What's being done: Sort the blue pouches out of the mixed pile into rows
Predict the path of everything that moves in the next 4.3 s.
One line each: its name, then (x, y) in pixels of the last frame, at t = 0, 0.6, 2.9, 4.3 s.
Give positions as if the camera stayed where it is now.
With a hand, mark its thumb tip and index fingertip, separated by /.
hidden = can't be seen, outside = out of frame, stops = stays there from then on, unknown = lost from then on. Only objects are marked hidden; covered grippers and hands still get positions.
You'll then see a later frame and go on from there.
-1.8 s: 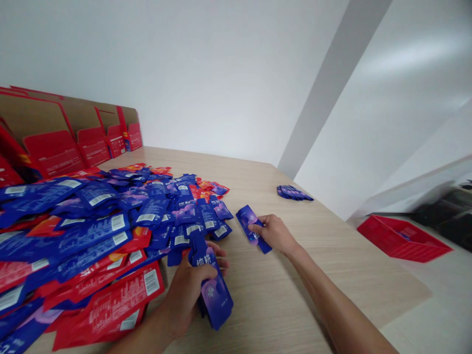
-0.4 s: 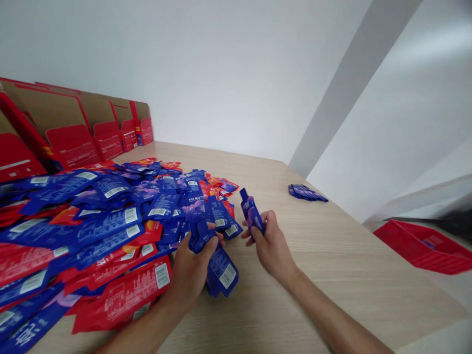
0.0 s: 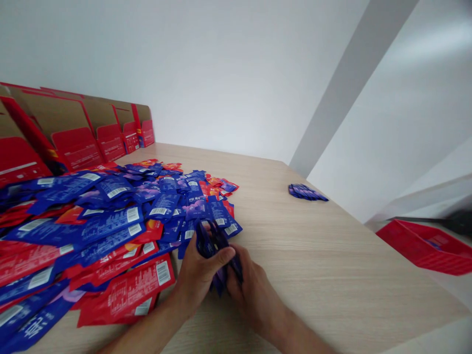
left hand: (233, 245)/(216, 228) (222, 238)/(217, 231) unknown
right hand: (228, 267)/(223, 244) (231, 255)/(229, 249) (218, 234)/(227, 236) (220, 300)/(224, 255)

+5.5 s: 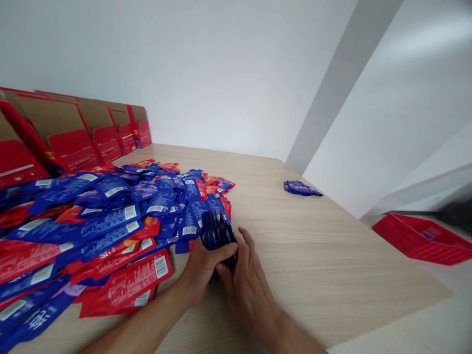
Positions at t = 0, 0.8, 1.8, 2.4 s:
stack of blue pouches: (218, 242) (214, 244) (234, 249) (247, 247)
left hand: (237, 244)/(229, 234) (228, 236)/(224, 234) (223, 229)/(235, 226) (242, 238)/(255, 238)
right hand: (220, 264)/(233, 232) (219, 288)/(227, 246) (233, 270)/(223, 248) (251, 265)/(240, 244)

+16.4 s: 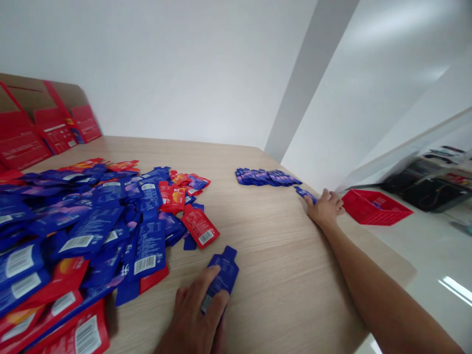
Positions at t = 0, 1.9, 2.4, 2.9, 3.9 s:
blue pouch: (220, 277) (302, 194) stops
blue pouch: (150, 246) (150, 246) (150, 246) (147, 245) (225, 291)
right hand: (308, 195)/(321, 189) (295, 194)/(303, 194) (279, 190)/(294, 180) (132, 273)/(158, 228) (214, 338)/(211, 280)

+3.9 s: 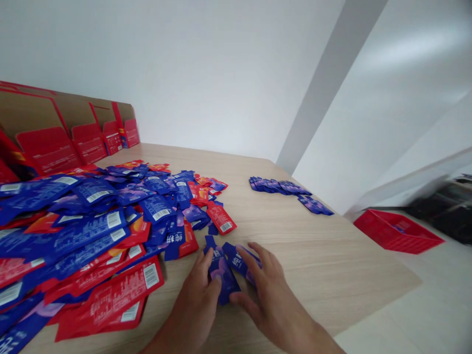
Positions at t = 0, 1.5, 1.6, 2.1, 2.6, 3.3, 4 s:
blue pouch: (243, 263) (305, 198) (300, 199) (299, 203) (302, 204) (304, 204) (300, 201)
blue pouch: (221, 272) (286, 202) (287, 202) (289, 200) (293, 202) (296, 201) (290, 203)
left hand: (216, 271)/(216, 247) (291, 216)/(289, 210) (292, 213)/(290, 208) (296, 215)/(295, 210) (295, 213)/(296, 205) (298, 213)/(298, 208) (194, 198)/(205, 186)
right hand: (233, 297)/(231, 255) (307, 206)/(299, 199) (305, 205)/(298, 199) (298, 209)/(296, 203) (300, 212)/(297, 206) (303, 211)/(301, 208) (290, 209)/(287, 201)

